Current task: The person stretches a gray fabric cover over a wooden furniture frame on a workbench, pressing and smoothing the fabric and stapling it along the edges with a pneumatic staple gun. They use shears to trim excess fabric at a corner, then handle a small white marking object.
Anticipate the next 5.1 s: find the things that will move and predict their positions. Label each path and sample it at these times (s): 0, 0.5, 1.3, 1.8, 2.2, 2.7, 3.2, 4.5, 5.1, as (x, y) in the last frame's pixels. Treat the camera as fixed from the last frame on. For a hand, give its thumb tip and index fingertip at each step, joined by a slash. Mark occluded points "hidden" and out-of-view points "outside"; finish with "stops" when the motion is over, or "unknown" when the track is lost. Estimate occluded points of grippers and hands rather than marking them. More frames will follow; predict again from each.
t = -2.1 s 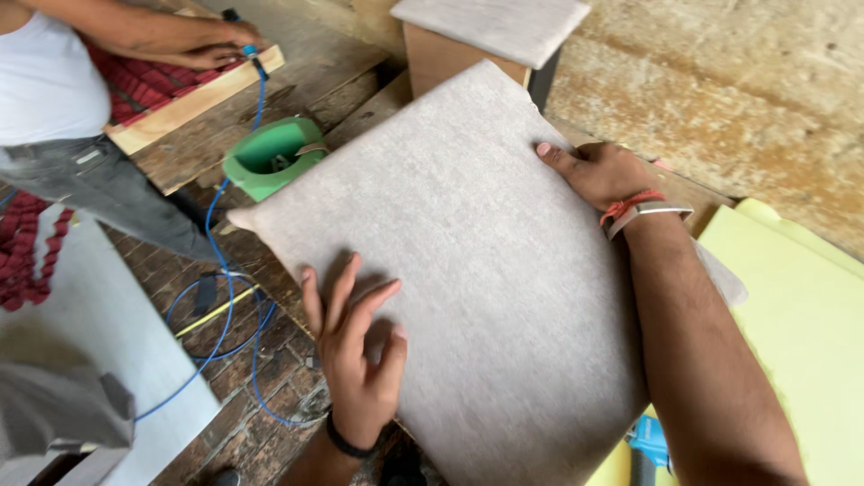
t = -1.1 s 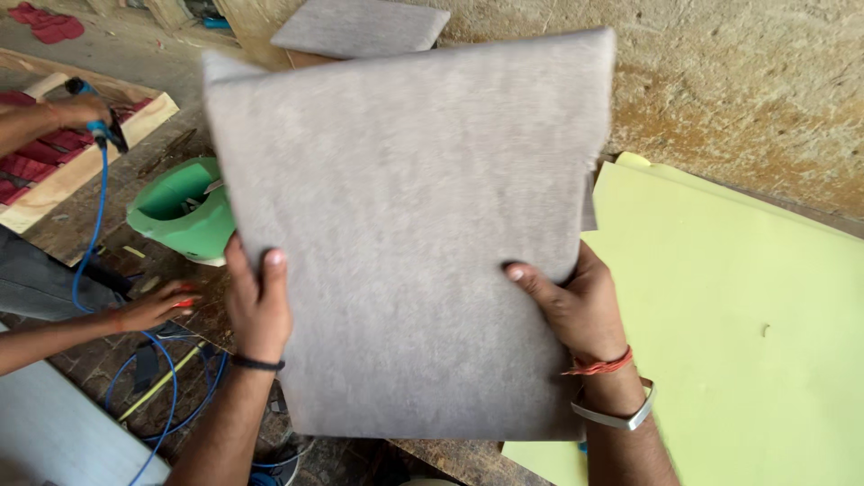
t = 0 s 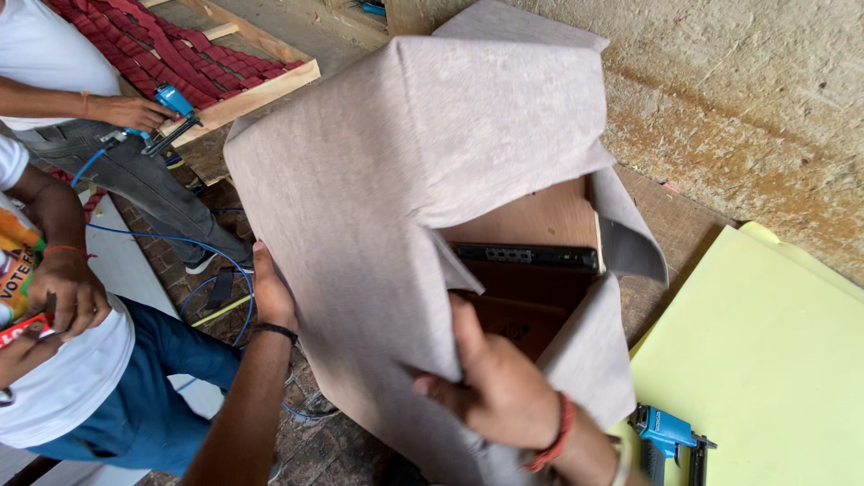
wooden box frame covered in gray fabric: (425, 257) (409, 258) (447, 227) (542, 279) (538, 262) (528, 284) (503, 328) (516, 334) (453, 307)
left hand: (256, 245)/(281, 234) (199, 225)/(225, 210) (278, 232)/(306, 220) (354, 295)/(373, 293) (410, 245)/(390, 197) (409, 340)/(435, 329) (398, 393)/(404, 378) (413, 394)/(426, 393) (325, 246)/(333, 259)
right hand: (415, 382)/(428, 301) (474, 339)/(481, 276) (601, 156)/(611, 141) (570, 183)/(560, 152) (510, 240)/(531, 186) (454, 346)/(482, 301) (462, 473)/(455, 425) (434, 429)/(432, 413) (320, 263)/(355, 217)

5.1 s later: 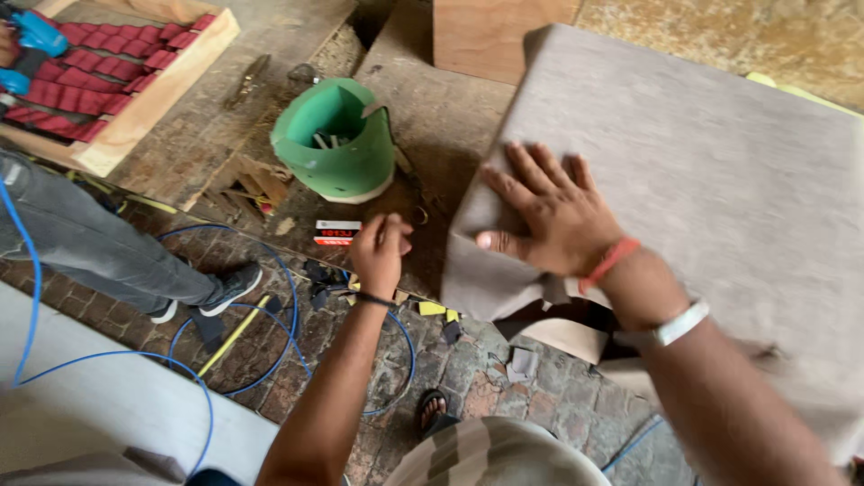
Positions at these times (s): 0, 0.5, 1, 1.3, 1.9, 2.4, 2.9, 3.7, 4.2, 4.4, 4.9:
wooden box frame covered in gray fabric: (675, 223) (614, 175) (671, 202) (691, 239) (691, 239) (679, 239) (698, 247) (696, 244) (715, 267) (713, 272) (721, 259)
large brass-handled shears: (412, 189) (412, 189) (424, 198) (417, 199) (751, 378) (762, 318) (855, 306) (797, 309) (635, 433) (643, 384) (649, 373)
left hand: (408, 220)/(415, 231) (458, 202)/(430, 181) (429, 222)/(436, 210) (441, 291)/(449, 279) outside/(794, 437) (640, 323)/(594, 280) (721, 311)/(692, 292) (689, 301)/(672, 300) (671, 353)/(646, 358) (683, 358)/(661, 347) (685, 355)/(670, 345)
right hand: (481, 232)/(485, 167) (467, 157)/(485, 163) (468, 140)/(480, 149) (513, 162)/(502, 161) outside/(708, 451) (727, 395)/(732, 389) (802, 345)/(797, 362) (769, 384)/(760, 391) outside (647, 473)/(646, 467) (646, 450)/(645, 470)

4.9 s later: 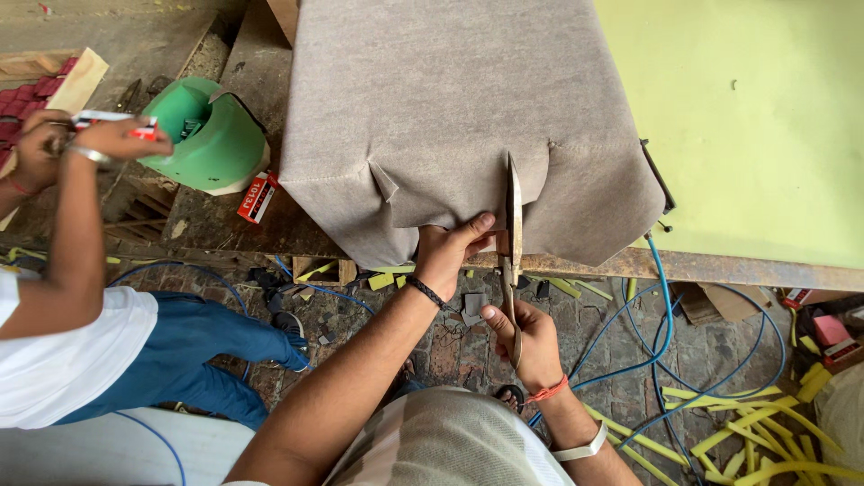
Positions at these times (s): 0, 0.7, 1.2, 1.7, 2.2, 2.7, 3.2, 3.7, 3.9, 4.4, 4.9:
wooden box frame covered in gray fabric: (466, 121) (464, 124) (463, 121) (457, 114) (462, 106) (451, 106) (455, 114) stops
large brass-handled shears: (510, 257) (516, 265) (515, 256) (597, 290) (659, 254) (689, 227) (673, 161) (635, 153) (644, 155) (634, 152) (623, 135)
small gray fabric scrap: hidden hidden hidden hidden (526, 218) (520, 263) (502, 251) (495, 243) (494, 239) (497, 242) (491, 261)
left hand: (486, 218)/(484, 216) (488, 219)/(486, 220) (482, 219)/(481, 223) (538, 212)/(507, 200) (537, 174)/(535, 166) (534, 181)/(539, 177) (518, 174)/(523, 169) (513, 174)/(518, 168) (511, 172)/(517, 167) (513, 175)/(519, 169) (500, 192)/(486, 182)
right hand: (486, 310)/(494, 329) (491, 318)/(504, 342) (491, 310)/(505, 334) (592, 349)/(596, 357) (678, 320)/(711, 330) (747, 274)/(769, 266) (745, 196)/(756, 181) (707, 170)/(729, 156) (718, 177)/(734, 159) (694, 181)/(711, 168) (674, 170)/(692, 158)

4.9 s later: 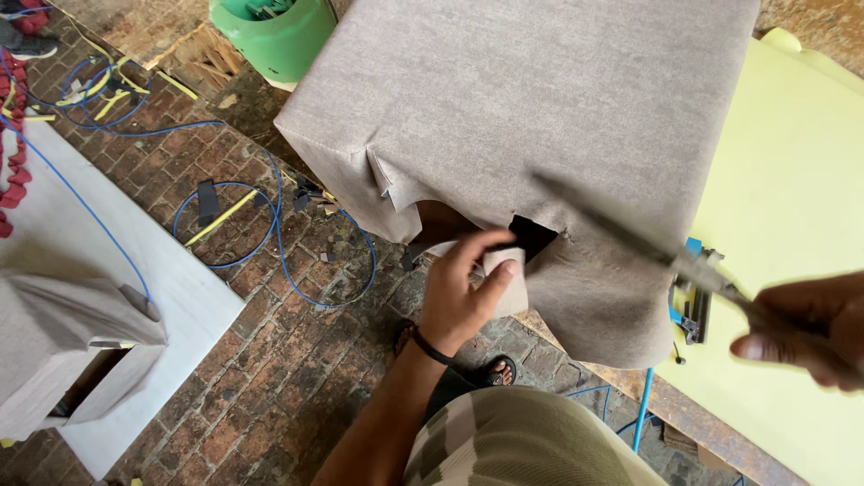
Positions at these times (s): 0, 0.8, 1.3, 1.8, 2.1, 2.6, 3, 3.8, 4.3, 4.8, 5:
wooden box frame covered in gray fabric: (513, 155) (509, 151) (521, 157) (523, 144) (513, 141) (507, 153) (507, 152) (499, 165) (496, 166) (494, 171) (504, 175)
large brass-handled shears: (695, 267) (619, 143) stops
blue pneumatic staple gun: (693, 297) (693, 297) (693, 297) (693, 297) (693, 297) (687, 281) (671, 435) (510, 385) (517, 388) (505, 394) (501, 397)
small gray fabric scrap: (506, 283) (522, 357) (522, 357) (522, 357) (522, 357) (522, 357) (522, 357) (522, 357) (522, 357) (522, 357) hidden
left hand: (509, 263)/(503, 242) (506, 224)/(526, 216) (506, 267)/(522, 243) (547, 249)/(608, 212) (538, 263)/(604, 236) (531, 242)/(587, 212) (545, 268)/(619, 250) (548, 287)/(635, 275) (541, 285)/(631, 276) (532, 276)/(628, 272) (526, 282)/(625, 268)
right hand: (726, 342)/(758, 340) (541, 262)/(556, 231) (556, 277)/(550, 273) (559, 294)/(560, 291) (681, 323)/(694, 319) (647, 287)/(695, 276) (623, 427)/(625, 427) (497, 379)/(535, 375) (505, 398)/(530, 395) (492, 380)/(521, 374) (483, 377)/(515, 369)

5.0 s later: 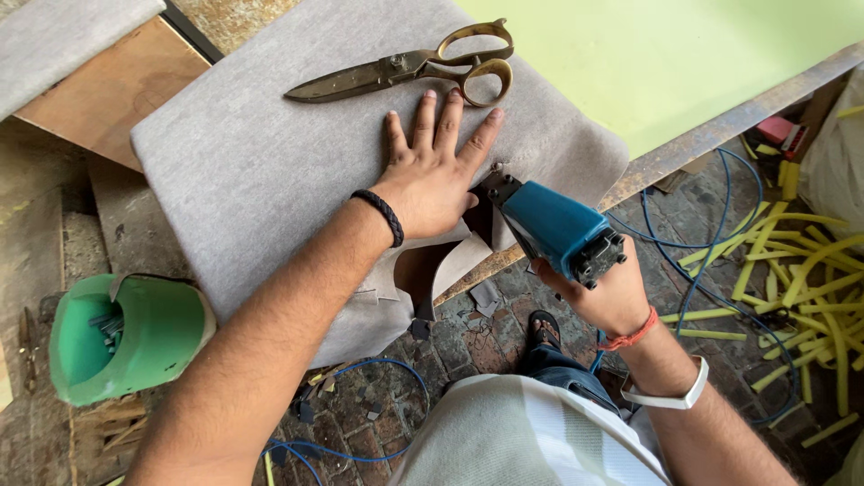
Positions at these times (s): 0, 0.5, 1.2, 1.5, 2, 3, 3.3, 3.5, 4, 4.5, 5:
large brass-handled shears: (402, 68) (402, 68) (402, 68) (402, 68) (402, 68) (402, 68) (402, 68) (402, 68) (402, 68) (402, 68) (364, 51)
blue pneumatic staple gun: (553, 232) (536, 232) (520, 240) (513, 248) (541, 255) (507, 242) (507, 247) (525, 248) (618, 171) outside outside
left hand: (470, 199)/(495, 111) (464, 203)/(489, 111) (440, 205)/(448, 131) (430, 215)/(451, 131) (440, 210)/(448, 126) (422, 204)/(443, 121) (424, 205)/(443, 122) (429, 205)/(444, 120) (451, 183)/(446, 166) (440, 164)/(431, 168) (404, 148)/(407, 153)
right hand: (534, 268)/(539, 239) (513, 268)/(516, 249) (499, 277)/(504, 264) (488, 282)/(493, 273) (512, 285)/(517, 272) (480, 275)/(492, 269) (478, 273)/(489, 270) (496, 277)/(504, 267) (592, 212)/(606, 191) outside (351, 50)/(336, 28)

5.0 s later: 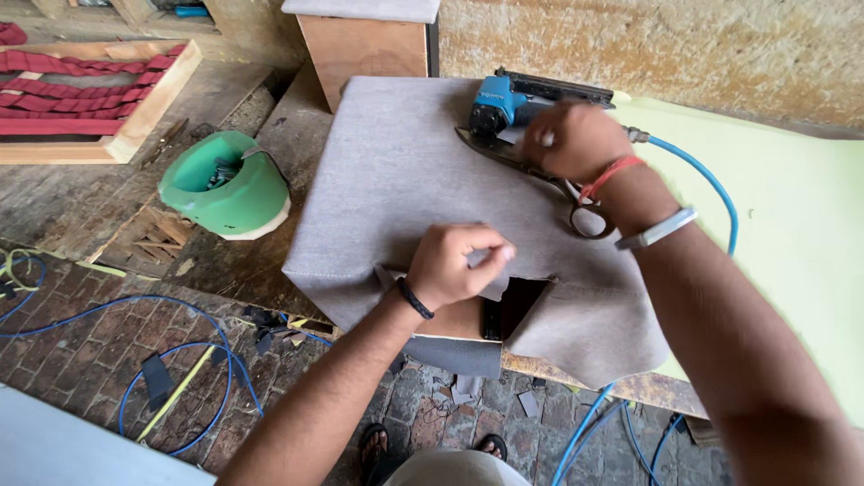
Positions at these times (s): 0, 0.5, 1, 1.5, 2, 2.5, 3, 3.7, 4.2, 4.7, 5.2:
large brass-handled shears: (533, 165) (596, 300) (521, 344) (536, 340) (539, 339) (538, 337) (534, 336) (534, 336) (531, 333) (523, 332) (533, 342)
left hand: (506, 250)/(505, 253) (478, 226)/(487, 243) (483, 232)/(489, 249) (484, 236)/(488, 254) (483, 236)/(487, 254) stops
right hand: (525, 157)/(528, 136) (580, 309)/(575, 299) (500, 331)/(494, 319) (510, 324)/(507, 330) (512, 323)/(516, 333) (508, 323)/(516, 332) (508, 320)/(516, 330) (511, 328)/(509, 324) (504, 322)/(509, 332) (504, 315)/(511, 326) (510, 330)/(502, 328)

